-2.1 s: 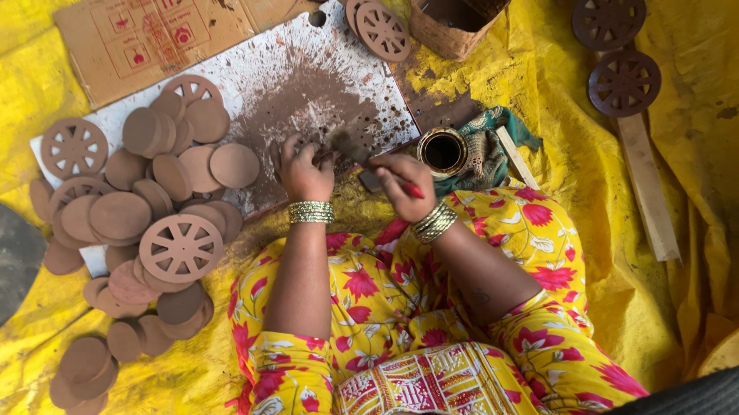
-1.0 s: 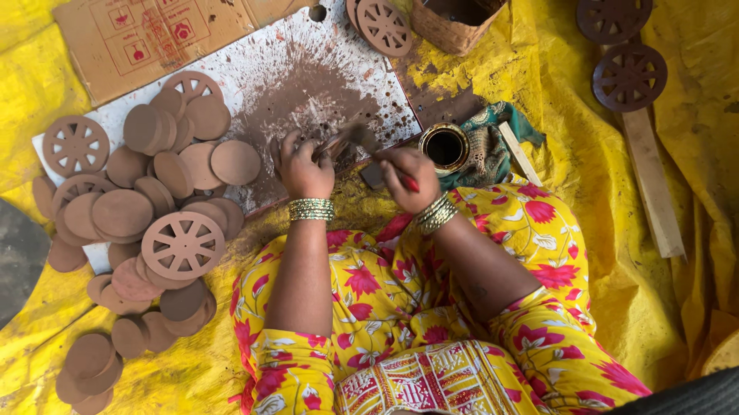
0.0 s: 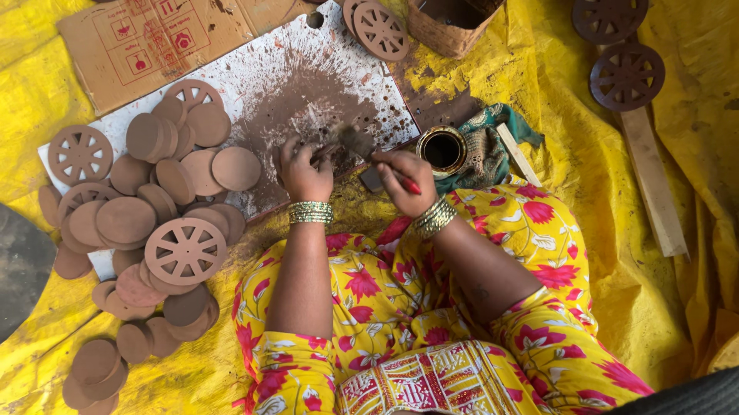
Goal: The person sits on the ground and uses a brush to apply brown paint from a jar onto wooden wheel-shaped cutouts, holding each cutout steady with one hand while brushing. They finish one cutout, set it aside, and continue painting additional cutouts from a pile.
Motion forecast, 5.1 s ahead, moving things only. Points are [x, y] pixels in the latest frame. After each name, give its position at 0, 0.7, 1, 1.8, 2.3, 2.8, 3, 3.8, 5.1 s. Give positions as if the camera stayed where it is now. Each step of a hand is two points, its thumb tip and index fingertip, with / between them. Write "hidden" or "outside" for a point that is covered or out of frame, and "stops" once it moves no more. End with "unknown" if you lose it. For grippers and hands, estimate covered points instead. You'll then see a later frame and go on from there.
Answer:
red-handled paintbrush: [379, 161] [380, 160] [362, 172] [380, 160] [372, 161] [381, 159] [382, 165] [382, 159] [375, 164]
brown spoked wheel cutout: [329, 151] [332, 147] [333, 148] [335, 152] [341, 150] [344, 148] [342, 149] [341, 150] [331, 150]
right hand: [382, 167]/[376, 157] [379, 172]/[375, 156] [370, 185]/[366, 169] [377, 176]/[378, 159] [382, 193]/[377, 172] [392, 179]/[386, 166] stops

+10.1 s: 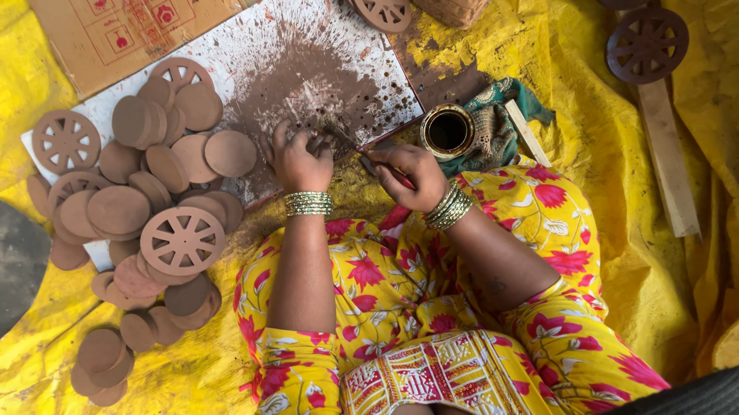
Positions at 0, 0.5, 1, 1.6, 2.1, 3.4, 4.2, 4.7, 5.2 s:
red-handled paintbrush: [369, 154] [372, 150] [387, 140] [378, 147] [387, 145] [392, 138] [473, 130] [496, 122] [423, 112]
brown spoked wheel cutout: [322, 141] [328, 132] [331, 135] [328, 137] [331, 135] [331, 135] [326, 138] [331, 137] [345, 127]
left hand: [323, 149]/[312, 144] [322, 144]/[310, 138] [321, 147]/[312, 139] [321, 148]/[314, 137] [324, 146]/[316, 139] [325, 148]/[317, 141] [319, 151]/[307, 142] [325, 149]/[317, 144] [344, 134]/[335, 127]
right hand: [382, 170]/[373, 156] [388, 165]/[379, 152] [396, 152]/[389, 137] [390, 160]/[381, 146] [394, 158]/[389, 145] [398, 143]/[393, 133] [476, 133]/[473, 128] [507, 114]/[496, 115] [472, 107]/[456, 107]

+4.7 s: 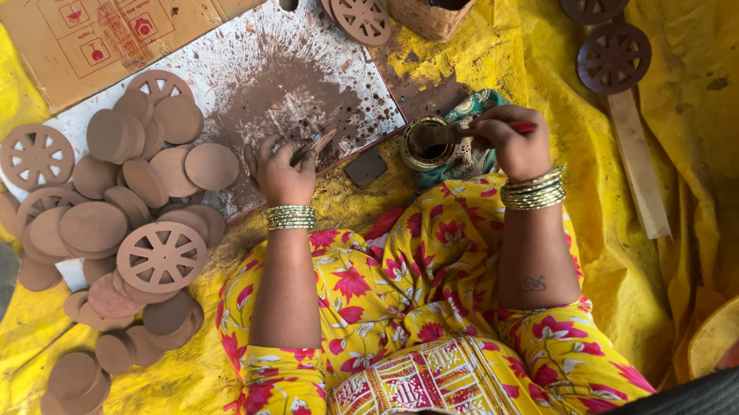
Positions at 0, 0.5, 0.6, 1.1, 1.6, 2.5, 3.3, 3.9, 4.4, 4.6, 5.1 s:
red-handled paintbrush: [476, 131] [405, 122] [396, 133] [372, 155] [371, 152] [452, 130] [459, 137] [473, 130] [483, 102] [450, 96] [357, 133]
brown spoked wheel cutout: [315, 148] [329, 138] [327, 138] [321, 142] [316, 145] [311, 145] [308, 146] [312, 145] [315, 140] stops
left hand: [310, 160]/[301, 155] [328, 145]/[319, 137] [327, 147]/[318, 140] [319, 151]/[311, 140] [311, 154]/[303, 147] [300, 155]/[283, 151] [285, 142]/[283, 143] [288, 146]/[288, 142] [290, 135]/[289, 136] [298, 132]/[298, 130] [288, 138]/[288, 133]
right hand: [486, 123]/[475, 125] [452, 117]/[437, 117] [426, 134]/[413, 133] [388, 161]/[383, 153] [380, 160]/[380, 159] [456, 138]/[452, 131] [463, 132]/[458, 131] [483, 121]/[473, 124] [520, 96]/[509, 96] [493, 102]/[480, 101] [375, 132]/[364, 124]

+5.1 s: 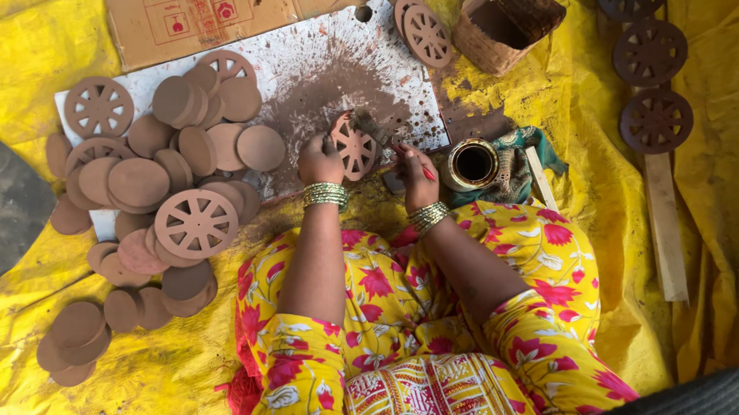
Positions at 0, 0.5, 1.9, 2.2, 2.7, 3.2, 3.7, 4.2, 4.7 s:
red-handled paintbrush: [394, 146] [379, 155] [394, 150] [401, 161] [400, 158] [399, 161] [403, 168] [399, 179] [386, 184]
right hand: [411, 149]/[401, 140] [395, 156]/[384, 150] [398, 156]/[397, 150] [403, 168]/[403, 158] [406, 160]/[400, 159] [404, 166]/[398, 160] [410, 174]/[404, 172] [412, 180]/[402, 180] [404, 190]/[392, 188]

